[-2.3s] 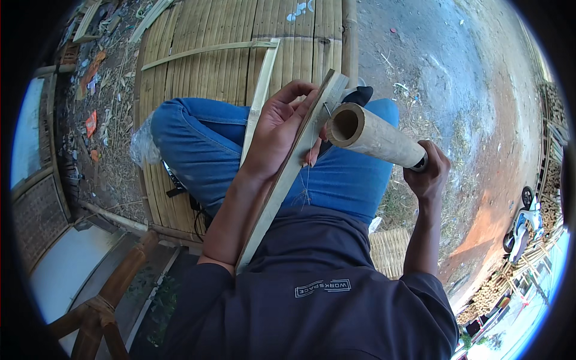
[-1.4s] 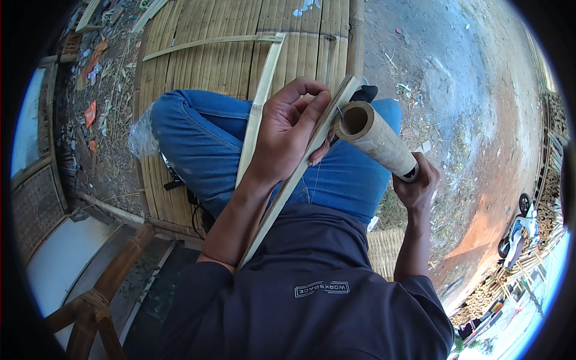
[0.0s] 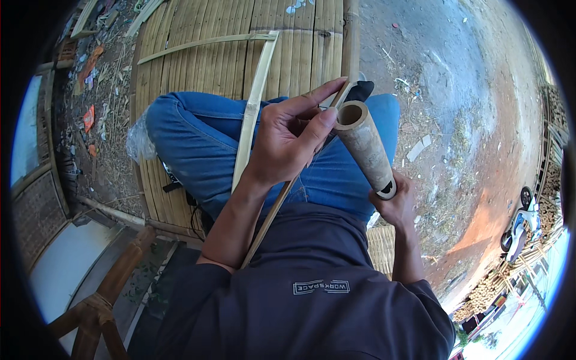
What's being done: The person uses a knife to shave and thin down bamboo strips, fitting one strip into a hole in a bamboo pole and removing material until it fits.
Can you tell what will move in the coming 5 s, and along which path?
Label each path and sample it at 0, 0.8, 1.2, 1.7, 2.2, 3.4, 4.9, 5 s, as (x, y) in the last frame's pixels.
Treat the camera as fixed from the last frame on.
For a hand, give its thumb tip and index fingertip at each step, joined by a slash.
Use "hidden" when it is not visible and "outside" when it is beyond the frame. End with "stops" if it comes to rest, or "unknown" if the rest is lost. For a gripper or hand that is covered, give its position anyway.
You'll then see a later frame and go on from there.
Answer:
hollow bamboo pole with a hole: (373, 162) (384, 152) (392, 155) (407, 163) (405, 171) (398, 164) (382, 138) (383, 140)
bamboo strip with a nail: (290, 184) (284, 178) (286, 196) (284, 223) (293, 230) (302, 221) (290, 210) (291, 211)
left hand: (334, 113)/(340, 81) (326, 95)/(325, 84) (339, 100)/(349, 85) (344, 119)/(354, 111) (376, 165)/(377, 131) (364, 165)/(370, 135) (354, 126)/(350, 105) (350, 123)/(347, 111)
right hand: (376, 190)/(378, 181) (382, 186)/(395, 181) (386, 178)/(404, 156) (403, 176)/(415, 153) (395, 179)/(407, 156) (397, 168)/(404, 161) (380, 145)/(388, 138) (381, 146)/(389, 140)

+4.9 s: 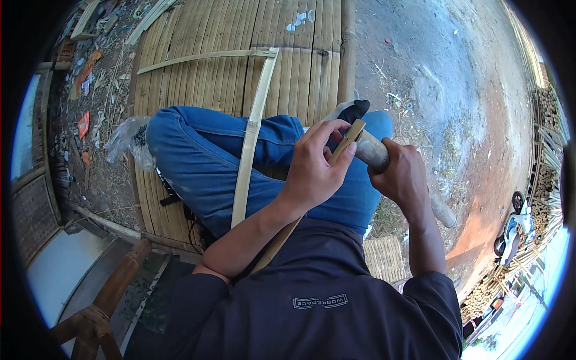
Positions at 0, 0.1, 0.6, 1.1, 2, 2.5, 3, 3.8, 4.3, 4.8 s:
hollow bamboo pole with a hole: (378, 157) (378, 158) (376, 150) (372, 149) (375, 152) (385, 154) (390, 155) (416, 208) stops
bamboo strip with a nail: (292, 227) (293, 228) (305, 193) (304, 197) (291, 232) (315, 193) (317, 189) (305, 228) (302, 235) (306, 232)
left hand: (353, 147)/(349, 127) (349, 144)/(346, 132) (340, 130)/(338, 129) (341, 129)/(343, 132) (351, 146)/(346, 138) (350, 133)/(351, 140) (350, 130)/(353, 143) (369, 151)/(363, 161) (371, 159)/(366, 169) (371, 159)/(367, 171)
right hand: (376, 163)/(384, 156) (377, 164)/(384, 158) (378, 157)/(386, 151) (374, 158)/(382, 153) (380, 163)/(384, 157) (388, 164)/(393, 160) (391, 165)/(397, 159) (378, 169)/(372, 176) (378, 159)/(380, 189) (385, 168)/(379, 188)

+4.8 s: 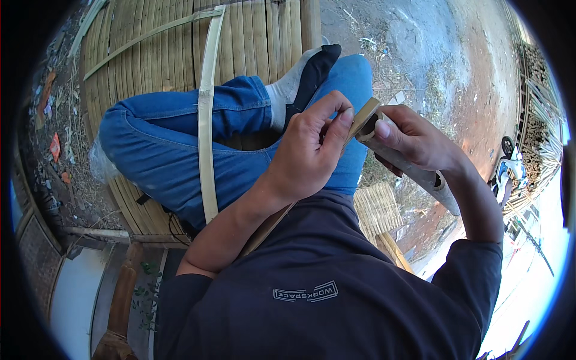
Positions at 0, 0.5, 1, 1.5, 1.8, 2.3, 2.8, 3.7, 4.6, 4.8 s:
hollow bamboo pole with a hole: (414, 171) (408, 172) (404, 173) (392, 153) (390, 153) (389, 153) (389, 152) (382, 140) (390, 152) (392, 153)
left hand: (351, 114)/(348, 128) (351, 115)/(347, 130) (348, 119)/(345, 134) (351, 124)/(348, 137) (350, 122)/(349, 136) (351, 122)/(347, 135) (351, 122)/(349, 134) (354, 123)/(342, 128) (357, 137)/(346, 139) (358, 142)/(347, 144)
right hand: (370, 126)/(365, 147) (376, 128)/(363, 146) (378, 134)/(361, 147) (380, 170)/(367, 149) (379, 171)/(367, 150) (379, 168)/(368, 148) (385, 165)/(373, 145) (376, 156)/(366, 141) (386, 168)/(375, 149) (391, 171)/(378, 152)

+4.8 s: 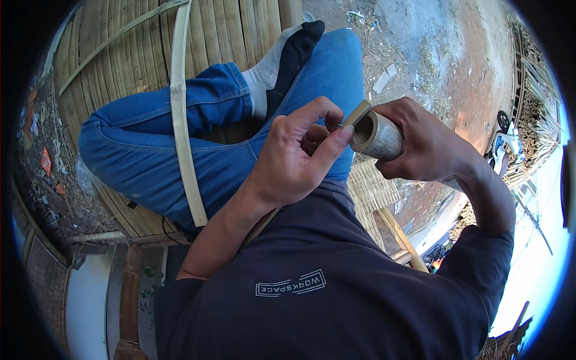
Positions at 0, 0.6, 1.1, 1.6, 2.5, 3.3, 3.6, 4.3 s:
hollow bamboo pole with a hole: (387, 142) (375, 137) (384, 189) (364, 234) (377, 228) (362, 210) (361, 206) (358, 182)
bamboo strip with a nail: (273, 213) (317, 148) (356, 172) (338, 224) (289, 195) (302, 190) (291, 200) (299, 189)
left hand: (347, 133)/(335, 135) (321, 104)/(328, 127) (347, 182)/(334, 177) (331, 236)/(326, 226) (298, 156)/(307, 168) (309, 165)/(310, 170) (306, 161)/(308, 168) (311, 158)/(309, 165)
right hand: (386, 163)/(371, 142) (370, 162)/(361, 143) (367, 225)/(361, 205) (361, 269)/(349, 255) (356, 246)/(339, 192) (334, 214)/(328, 178) (334, 216)/(325, 182) (333, 197)/(325, 179)

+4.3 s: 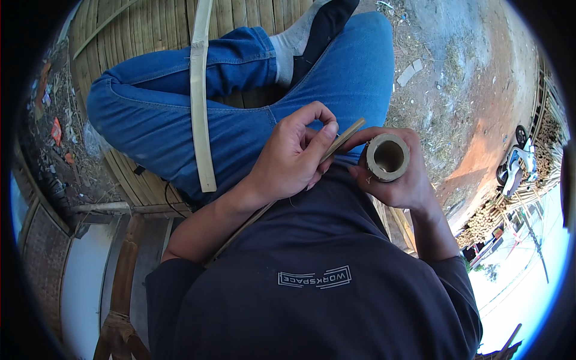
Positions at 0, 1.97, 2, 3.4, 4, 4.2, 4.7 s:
hollow bamboo pole with a hole: (386, 158) (463, 128) (462, 123) (444, 35) (412, 45) (410, 48) (373, 31)
bamboo strip with a nail: (322, 159) (263, 190) (261, 190) (218, 177) (221, 171) (223, 167) (255, 119)
left hand: (338, 125)/(334, 134) (327, 123)/(326, 144) (325, 120)/(325, 142) (264, 83)/(270, 93) (264, 65)/(252, 52) (268, 75)/(254, 56) (267, 97)/(266, 77)
right hand: (358, 172)/(351, 152) (527, 77)/(498, 46) (537, 78)/(508, 45) (414, 76)/(429, 61) (393, 80)/(406, 73) (384, 88)/(392, 72) (360, 81)/(354, 58)

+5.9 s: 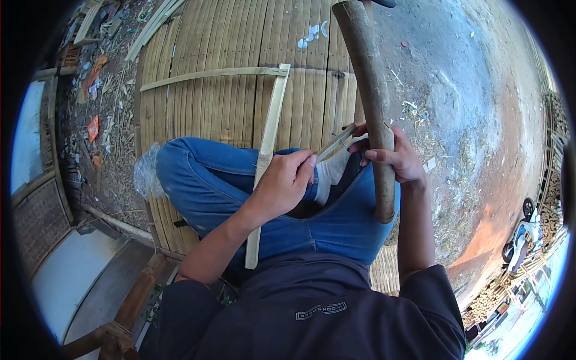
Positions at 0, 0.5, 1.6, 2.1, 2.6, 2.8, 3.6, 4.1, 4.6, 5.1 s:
hollow bamboo pole with a hole: (378, 117) (372, 94) (377, 84) (378, 92) (372, 96) (368, 91) (365, 78) (364, 76) (361, 73) (362, 84)
bamboo strip with a nail: (320, 156) (289, 171) (321, 130) (298, 154) (283, 165) (285, 165) (291, 159) (291, 164) (290, 167) (289, 173)
black-handled knife: (384, 3) (384, 3) outside outside (218, 8) (208, 29) (225, 27) (248, 34) (254, 37) (273, 41)
left hand: (316, 158)/(318, 163) (314, 69)/(306, 66) (379, 6)/(383, 3) unknown
right hand: (369, 155)/(359, 129) (375, 129)/(353, 112) (378, 112)/(359, 102) (380, 112)/(356, 101) (369, 108)/(353, 98) (364, 102)/(349, 95) (363, 80)/(348, 79) (362, 80)/(347, 78) (357, 77)/(344, 78) (351, 76)/(343, 81)

